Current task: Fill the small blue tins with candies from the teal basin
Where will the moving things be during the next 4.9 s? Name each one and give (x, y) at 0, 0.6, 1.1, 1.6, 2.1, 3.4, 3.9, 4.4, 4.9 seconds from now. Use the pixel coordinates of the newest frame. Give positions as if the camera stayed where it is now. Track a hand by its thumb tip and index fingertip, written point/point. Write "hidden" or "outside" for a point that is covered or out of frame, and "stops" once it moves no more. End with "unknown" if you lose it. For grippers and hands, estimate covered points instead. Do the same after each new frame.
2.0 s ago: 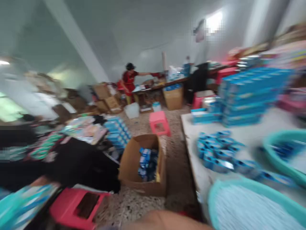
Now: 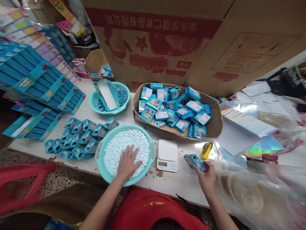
small blue candy tin: (194, 162) (187, 155) (172, 148) (172, 148) (173, 150) (143, 150) (145, 149) (161, 148) (173, 147)
left hand: (139, 159)/(137, 148) (133, 139)/(131, 137) (123, 138)/(123, 140) (122, 134)/(124, 139) (125, 137)/(124, 138) (125, 131)/(131, 141) (129, 129)/(134, 140) (134, 135)/(133, 140) (159, 108)/(154, 98)
right hand: (194, 163)/(202, 161) (188, 158)/(190, 153) (185, 160)/(189, 156) (189, 172)/(191, 170) (177, 155)/(182, 148) (140, 153)/(143, 147) (142, 154)/(145, 146) (159, 151)/(162, 146) (172, 150)/(178, 143)

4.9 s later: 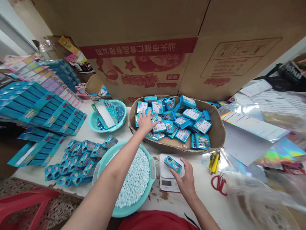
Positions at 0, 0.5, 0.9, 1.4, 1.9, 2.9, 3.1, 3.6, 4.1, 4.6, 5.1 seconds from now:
small blue candy tin: (173, 164) (171, 166) (169, 168) (165, 171) stops
small blue candy tin: (151, 116) (171, 169) (173, 159) (144, 173) (131, 176) (133, 173) (133, 173) (143, 172) (136, 172) (130, 177) (131, 176)
left hand: (155, 122)/(149, 112) (164, 155)/(166, 150) (147, 163)/(146, 159) (125, 160)/(125, 165) (112, 158)/(115, 161) (116, 157)/(123, 161) (114, 159)/(121, 161) (125, 162)/(123, 161) (121, 162)/(121, 167) (113, 159)/(114, 159) (115, 158)/(114, 156)
right hand: (173, 168)/(179, 159) (169, 172)/(175, 154) (172, 159)/(177, 152) (140, 176)/(145, 168) (128, 180)/(128, 172) (130, 178)/(130, 169) (129, 178)/(130, 169) (139, 175)/(143, 164) (132, 176)/(136, 167) (127, 179)/(129, 171) (128, 178)/(129, 169)

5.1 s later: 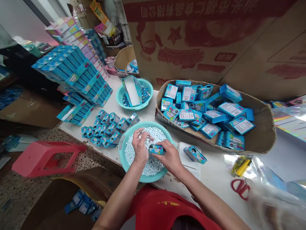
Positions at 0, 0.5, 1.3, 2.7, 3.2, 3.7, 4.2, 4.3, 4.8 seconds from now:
small blue candy tin: (156, 149) (156, 148) (155, 148) hidden hidden hidden (220, 175) stops
left hand: (146, 130)/(143, 128) (147, 130)/(145, 128) (145, 131)/(145, 130) (155, 150)/(152, 143) (149, 145)/(148, 148) (148, 143)/(148, 143) (148, 141)/(149, 142) (148, 141)/(148, 142) (152, 138)/(154, 139)

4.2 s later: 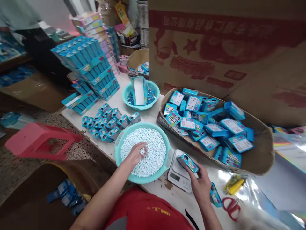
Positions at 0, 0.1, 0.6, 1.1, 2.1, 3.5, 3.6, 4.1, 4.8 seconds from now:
small blue candy tin: (188, 164) (190, 166) (191, 165) (191, 165) (192, 166) (163, 153) (168, 155) (191, 164) (191, 164)
left hand: (146, 143)/(146, 144) (147, 142)/(146, 143) (151, 140)/(152, 142) (180, 150)/(176, 152) (172, 185)/(175, 188) (152, 140)/(153, 141) (154, 141)/(154, 141) (154, 143)/(155, 140) (159, 146)/(158, 144)
right hand: (189, 167)/(193, 163) (190, 169)/(195, 164) (213, 180)/(217, 176) (218, 185)/(220, 182) (194, 169)/(196, 165) (162, 157)/(164, 150) (169, 159)/(172, 153) (194, 170)/(199, 165) (218, 189)/(219, 186)

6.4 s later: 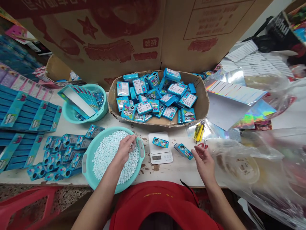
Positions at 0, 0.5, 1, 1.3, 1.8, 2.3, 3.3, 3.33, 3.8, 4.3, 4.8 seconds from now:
small blue candy tin: (161, 142) (162, 144) (160, 152) (153, 152) (151, 149) (101, 119) (106, 125) stops
small blue candy tin: (184, 151) (184, 151) (180, 153) (180, 153) (180, 153) (180, 153) (180, 153) (180, 153) (180, 153) (142, 149) (127, 151)
left hand: (138, 135)/(139, 137) (157, 145)/(157, 142) (146, 139)/(151, 144) (143, 138)/(148, 147) (140, 154)/(143, 153) (97, 126)/(96, 125) (112, 146)/(113, 151) (108, 146)/(110, 150) (106, 137)/(108, 141) (106, 134)/(113, 145) (105, 136)/(109, 146)
right hand: (192, 150)/(194, 147) (181, 154)/(188, 147) (157, 155)/(160, 149) (150, 157)/(154, 151) (145, 155)/(148, 148) (180, 152)/(191, 141) (172, 147)/(176, 140) (173, 147)/(177, 140) (168, 147)/(172, 140) (140, 152)/(143, 144) (124, 154)/(126, 147)

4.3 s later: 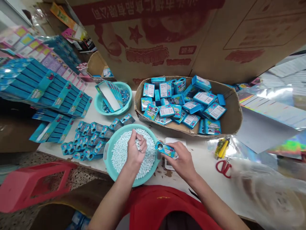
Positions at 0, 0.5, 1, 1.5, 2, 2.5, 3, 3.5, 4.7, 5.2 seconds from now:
small blue candy tin: (165, 150) (149, 149) (175, 152) (180, 149) (180, 149) (180, 149) (180, 149) (180, 149) hidden hidden
small blue candy tin: (151, 112) (151, 112) (151, 112) (155, 111) (156, 148) (148, 170) (144, 153) (138, 156) (142, 152) hidden
left hand: (135, 129)/(139, 140) (136, 130)/(137, 140) (142, 134)/(141, 133) (154, 113)/(153, 111) (150, 155)/(149, 150) (149, 151)/(147, 147) (124, 139)/(126, 141) (121, 139)/(124, 143) (125, 142)/(128, 144) (129, 152)/(129, 147)
right hand: (163, 153)/(166, 146) (147, 151)/(149, 145) (174, 152)/(177, 147) (183, 152)/(191, 144) (145, 162)/(153, 142) (145, 174)/(147, 165) (141, 158)/(143, 151) (136, 160)/(135, 152) (136, 158)/(139, 150) unknown

